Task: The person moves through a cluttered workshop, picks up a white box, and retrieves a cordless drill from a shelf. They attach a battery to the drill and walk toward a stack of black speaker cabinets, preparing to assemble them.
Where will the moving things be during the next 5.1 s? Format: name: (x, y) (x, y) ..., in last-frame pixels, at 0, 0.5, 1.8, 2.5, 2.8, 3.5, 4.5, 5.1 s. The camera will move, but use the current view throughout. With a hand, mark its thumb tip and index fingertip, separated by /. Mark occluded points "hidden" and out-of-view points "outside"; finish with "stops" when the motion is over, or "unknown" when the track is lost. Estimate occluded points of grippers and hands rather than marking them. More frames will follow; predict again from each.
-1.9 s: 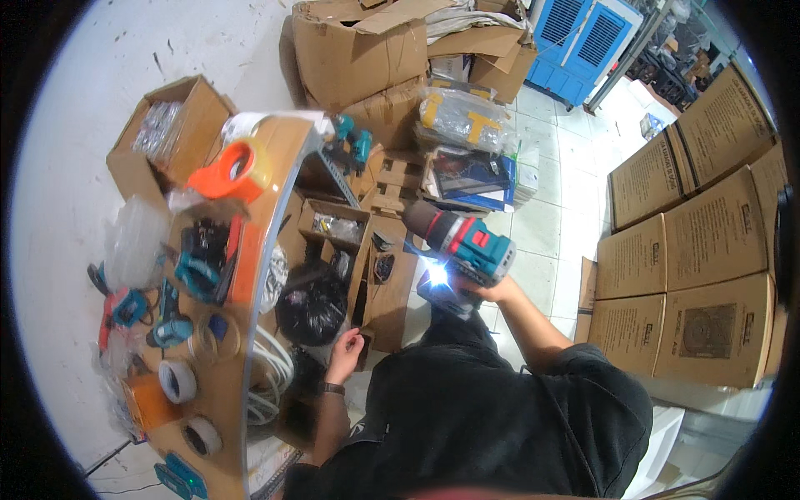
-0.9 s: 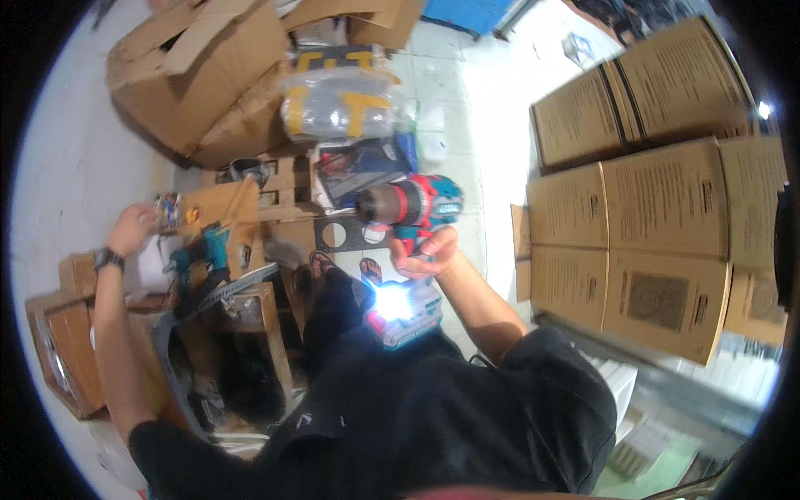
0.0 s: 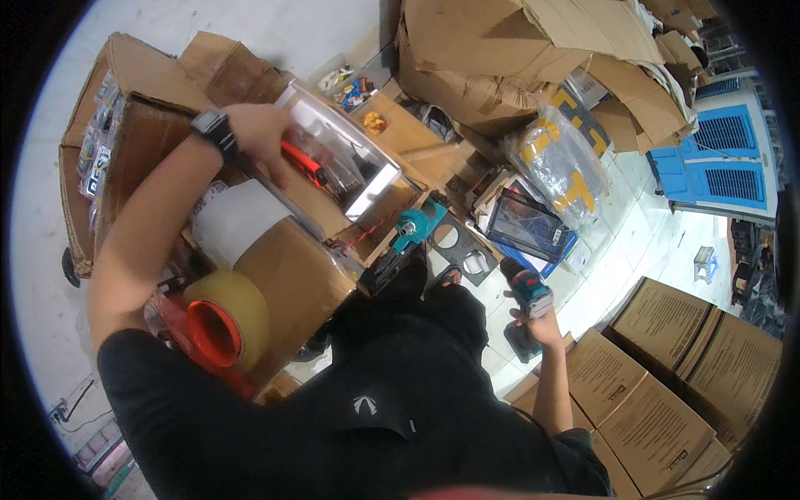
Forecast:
red and teal cordless drill: (530, 295) (513, 336) (517, 321) (515, 316) (514, 312) (503, 322) (623, 358) (629, 382)
small metal driver bit: hidden hidden hidden hidden hidden hidden (649, 300) (639, 368)
left hand: (278, 186)/(286, 139) (310, 166)/(318, 147) (299, 170)/(302, 145) (273, 168)/(275, 154) (277, 172)/(278, 164) (291, 160)/(284, 151) (651, 297)/(651, 290) (637, 366)/(644, 358)
right hand: (514, 314)/(516, 291) (506, 351)/(507, 341) (510, 337)/(509, 326) (513, 333)/(510, 323) (511, 329)/(510, 320) (497, 339)/(497, 330) (602, 378)/(593, 358) (609, 405)/(598, 388)

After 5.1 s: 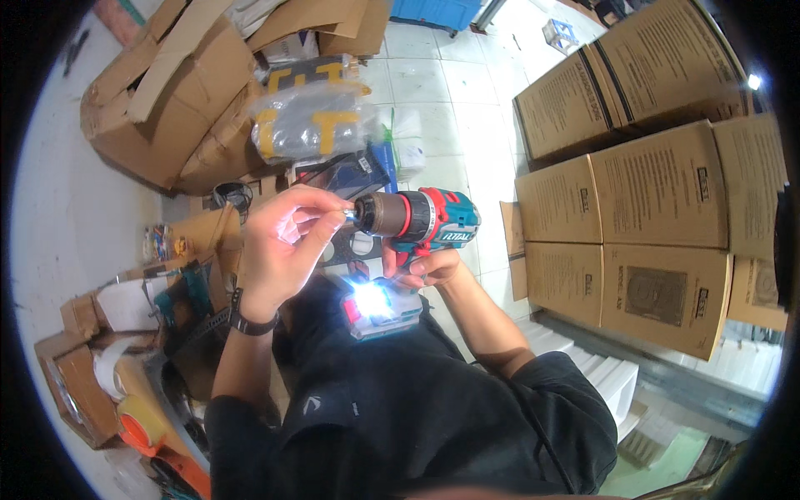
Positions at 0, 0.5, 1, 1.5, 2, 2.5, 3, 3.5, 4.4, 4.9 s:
red and teal cordless drill: (425, 221) (377, 218) (374, 209) (340, 216) (300, 263) (305, 289) (339, 282) (320, 248) (304, 224) (334, 208)
small metal driver bit: (349, 215) (296, 230) (254, 245) (158, 370) (186, 460) hidden hidden hidden hidden hidden
left hand: (336, 218)/(335, 203) (297, 239)/(293, 228) (241, 254)/(243, 239) (163, 384)/(159, 371) (193, 461)/(184, 463) outside (234, 450)/(233, 442) (152, 247)/(151, 249) (131, 337)/(127, 333) (140, 308)/(140, 309)
right hand: (421, 271)/(387, 269) (385, 267)/(361, 271) (401, 255)/(363, 258) (351, 251)/(333, 243) (318, 286)/(303, 277) (322, 301)/(316, 291) (337, 299)/(332, 288) (333, 257)/(327, 248) (316, 228)/(312, 216) (349, 217)/(340, 210)

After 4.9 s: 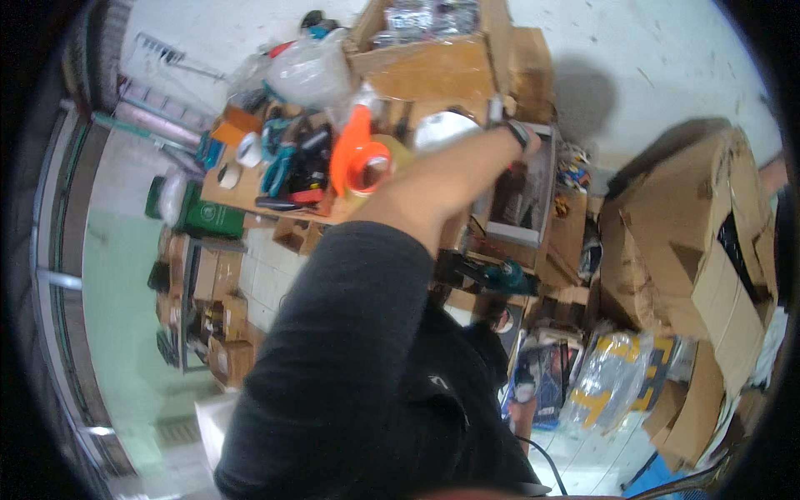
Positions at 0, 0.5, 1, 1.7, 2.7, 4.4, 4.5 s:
left hand: (519, 158)/(517, 152) (533, 163)/(530, 157) (536, 162)/(532, 156) (544, 155)/(537, 150) (503, 143)/(508, 130) (525, 169)/(526, 171) (525, 167)/(527, 170)
right hand: (509, 399)/(520, 390) (529, 388)/(535, 385) (518, 394)/(525, 389) (514, 400)/(521, 398) (507, 407)/(515, 406) stops

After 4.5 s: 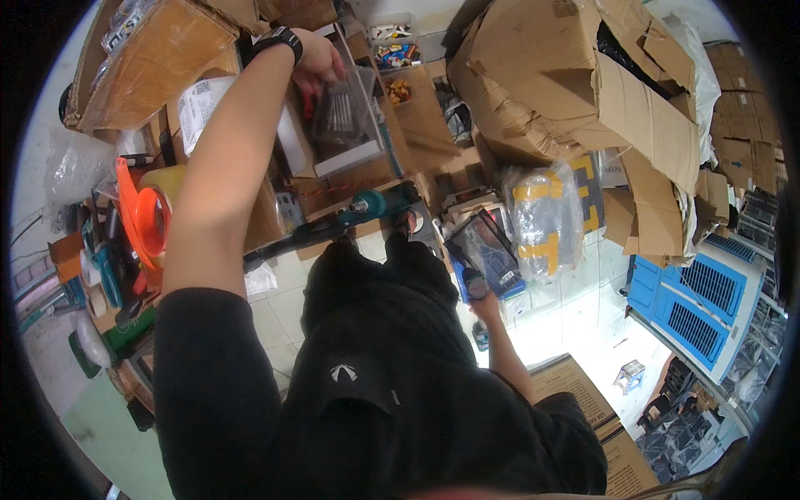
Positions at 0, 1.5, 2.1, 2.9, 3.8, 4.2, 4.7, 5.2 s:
red and teal cordless drill: (475, 285) (471, 286) (484, 281) (480, 284) (470, 265) (468, 271) (468, 275) (462, 276)
white lidded box: (328, 115) (328, 115) (328, 115) (328, 115) (328, 115) (328, 115) (348, 111) (280, 77)
clear plastic pack of bits: (342, 110) (406, 49) (414, 49) (413, 54) (400, 82) (388, 68) (393, 75) (314, 90)
left hand: (333, 77)/(338, 78) (378, 20)/(396, 12) (383, 23)/(402, 13) (389, 25)/(404, 18) (384, 56)/(385, 61) (363, 47)/(367, 48) (369, 54)/(373, 53) (288, 67)/(295, 70)
right hand: (469, 299)/(478, 295) (466, 299)/(475, 292) (473, 294)/(477, 291) (474, 300)/(481, 294) (461, 279)/(469, 271) (459, 285)/(464, 279) (461, 291)/(468, 285) (458, 291)/(461, 285)

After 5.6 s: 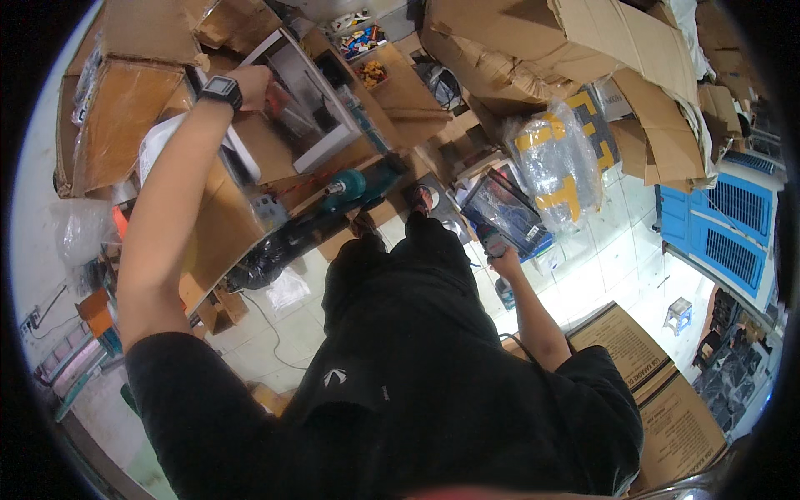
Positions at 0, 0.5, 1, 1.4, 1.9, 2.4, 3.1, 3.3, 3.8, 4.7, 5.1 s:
red and teal cordless drill: (492, 242) (497, 230) (463, 223) (287, 356) (187, 405) (133, 412) (109, 360) (109, 356) hidden hidden (108, 382)
teal and black cordless drill: hidden (116, 291) (116, 291) (116, 291) (116, 291) (126, 264) (108, 341) (140, 414) (333, 472) (503, 408) (478, 371)
left hand: (256, 104)/(269, 99) (345, 137)/(340, 115) (274, 340)/(270, 323) (287, 376)/(271, 349) (191, 389)/(186, 383) (131, 389)/(138, 390) (116, 357)/(114, 347) (124, 360)/(118, 356) (132, 399)/(123, 392) (442, 433)/(458, 416) (431, 418)/(433, 392)
right hand: (491, 259)/(494, 253) (494, 244)/(492, 241) (470, 247)/(471, 201) (301, 370)/(281, 346) (200, 412)/(159, 405) (137, 263)/(114, 255) (108, 334)/(84, 332) (149, 406)/(113, 409) (312, 464)/(316, 447) (497, 416)/(502, 393) (484, 372)/(476, 346)

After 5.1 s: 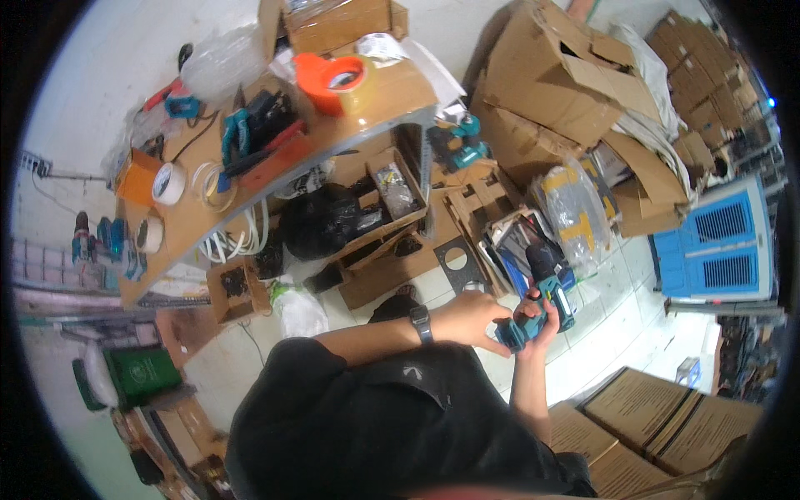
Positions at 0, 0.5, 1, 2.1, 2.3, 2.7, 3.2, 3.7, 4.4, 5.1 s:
teal and black cordless drill: (548, 287) (564, 313) (601, 366) (675, 348) (689, 344) (710, 347) (718, 363) (742, 328) (752, 301) (764, 240)
left hand: (506, 355)/(504, 325) (524, 349)/(529, 325) (569, 371)/(580, 361) (676, 335)/(673, 335) (673, 310)/(671, 309) (652, 258)/(646, 248) (720, 320)/(717, 319) (701, 288)/(698, 287) (724, 264)/(722, 263) (738, 247)/(733, 244)
right hand: (549, 303)/(537, 282) (564, 318)/(555, 298) (598, 355)/(594, 349) (674, 341)/(673, 338) (691, 337)/(690, 336) (711, 341)/(709, 341) (719, 356)/(717, 357) (741, 325)/(740, 325) (751, 299)/(751, 299) (763, 240)/(762, 239)

